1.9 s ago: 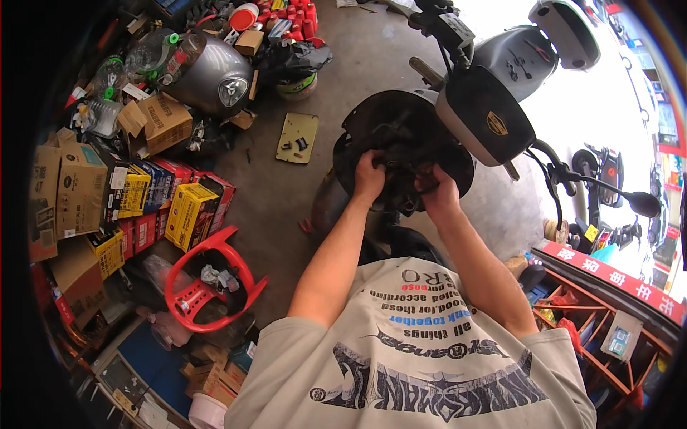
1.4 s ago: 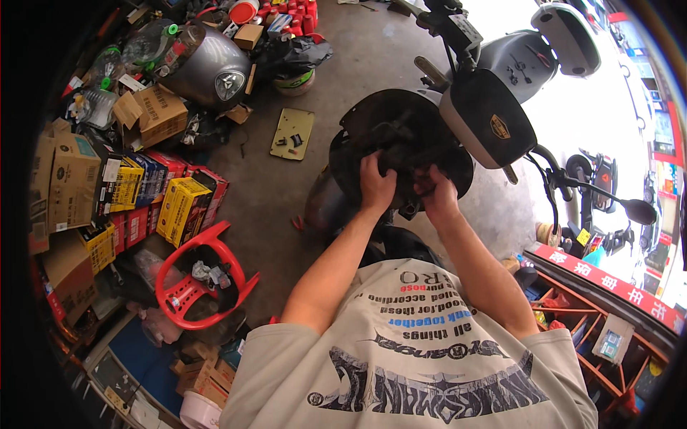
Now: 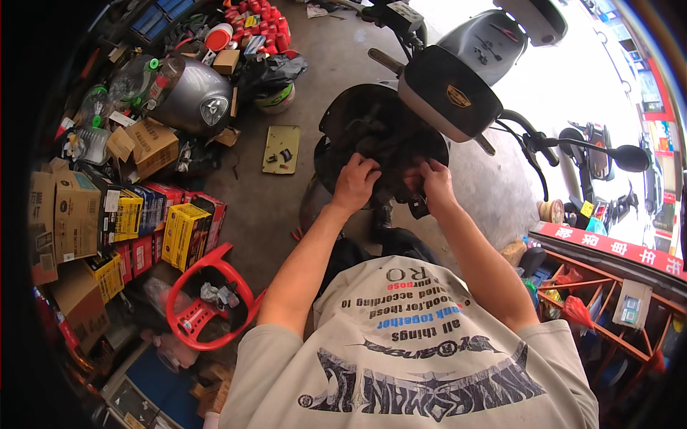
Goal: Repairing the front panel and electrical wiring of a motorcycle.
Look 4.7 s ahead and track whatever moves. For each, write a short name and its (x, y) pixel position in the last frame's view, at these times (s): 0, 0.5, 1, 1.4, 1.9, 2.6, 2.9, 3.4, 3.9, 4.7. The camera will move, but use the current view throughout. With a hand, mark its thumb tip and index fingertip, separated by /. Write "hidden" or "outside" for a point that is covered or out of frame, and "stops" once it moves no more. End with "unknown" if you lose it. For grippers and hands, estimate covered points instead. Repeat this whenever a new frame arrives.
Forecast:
black handlebar switch with cable: (418, 207) (444, 188) (442, 194) stops
wiring harness with connectors: (389, 175) (364, 173) (381, 162) (384, 163) (388, 158) (386, 154) (384, 152) (390, 153) (387, 153) (384, 158)
left hand: (379, 176)/(378, 169) (350, 165)/(347, 161) (377, 164)/(370, 158) (371, 152)/(376, 158) (375, 144)/(376, 148) (375, 148)/(375, 152) (369, 147)/(373, 151) (385, 142)/(385, 146) (374, 145)/(381, 146) (367, 146)/(367, 154)
right hand: (424, 163)/(416, 162) (440, 189)/(447, 170) (394, 186)/(398, 172) (398, 182)/(402, 176) (400, 179)/(397, 171) (410, 177)/(406, 156) (404, 172)/(401, 155) (404, 168)/(401, 155) (401, 164)/(397, 146) (403, 163)/(390, 146)

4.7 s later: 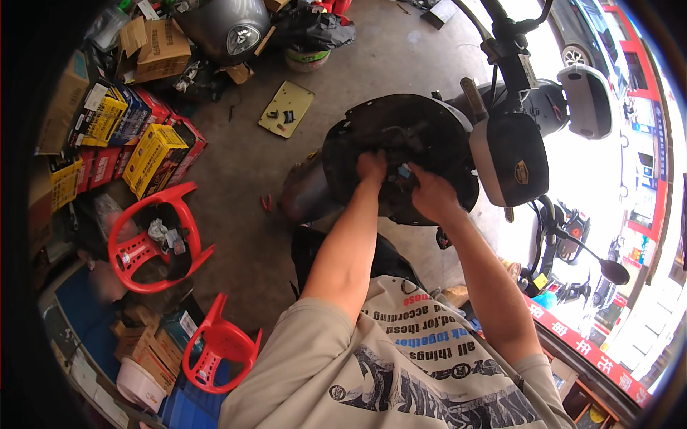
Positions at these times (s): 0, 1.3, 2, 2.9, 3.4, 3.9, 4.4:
black handlebar switch with cable: (443, 238) (443, 238) (443, 238) (443, 238) (443, 238) (447, 231) (428, 251)
left hand: (384, 151)/(379, 158) (389, 180)/(396, 180) (391, 177)/(401, 176) (400, 178)/(403, 178) (389, 170)/(391, 175) stops
right hand: (420, 189)/(414, 166) (401, 224)/(410, 195) (402, 210)/(405, 195) (405, 215)/(403, 199) (395, 196)/(399, 173) (447, 231)/(457, 224) (433, 236)/(435, 240)

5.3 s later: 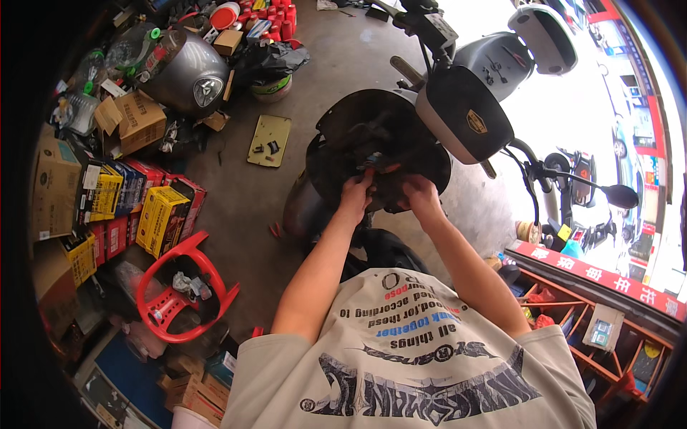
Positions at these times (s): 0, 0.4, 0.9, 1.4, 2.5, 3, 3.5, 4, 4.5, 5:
left hand: (370, 170)/(373, 178) (368, 174)/(368, 176) (376, 184)/(370, 176) (375, 179)/(369, 176) (363, 177)/(365, 167) (364, 175)/(367, 166) (369, 171)/(371, 166) (373, 171)/(374, 170) stops
right hand: (405, 184)/(401, 182) (386, 186)/(384, 184) (385, 188)/(379, 180) (374, 173)/(380, 174) (367, 170)/(383, 176) (370, 164)/(382, 178) (371, 164)/(381, 176) (377, 168)/(384, 181) stops

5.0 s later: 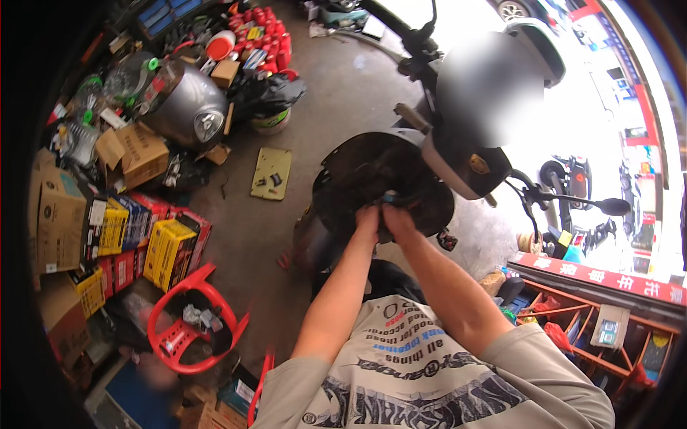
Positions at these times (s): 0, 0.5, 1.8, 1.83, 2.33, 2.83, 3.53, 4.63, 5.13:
black handlebar switch with cable: (447, 240) (447, 240) (447, 240) (447, 240) (447, 240) (447, 240) (443, 233) (433, 241) (460, 295)
wiring harness with connectors: (385, 199) (380, 198) (372, 195) (374, 193) (397, 184) (391, 181) stops
small red wire connector: hidden hidden (406, 244) (410, 244) (427, 247) (395, 254) hidden hidden (394, 213)
left hand: (386, 203)/(388, 200) (373, 201)/(377, 200) (366, 197)/(367, 199) (365, 196)/(364, 197) (404, 196)/(399, 182) (396, 189)/(389, 178) (395, 190)/(393, 175) (399, 185)/(393, 171) (397, 182)/(389, 171)
right hand: (389, 205)/(391, 212) (383, 202)/(388, 213) (408, 253)/(409, 244) (410, 255)/(411, 244) (426, 257)/(425, 245) (405, 263)/(404, 246) (438, 238)/(451, 230) (433, 223)/(428, 227) (459, 274)/(457, 283)

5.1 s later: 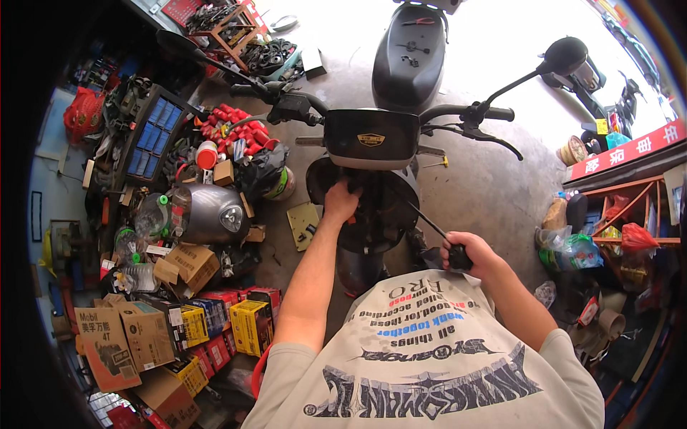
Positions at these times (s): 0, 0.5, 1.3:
black handlebar switch with cable: (459, 256) (503, 267) (503, 263)
right hand: (448, 237)/(450, 247) (498, 245)/(498, 257) (504, 240)/(499, 250)

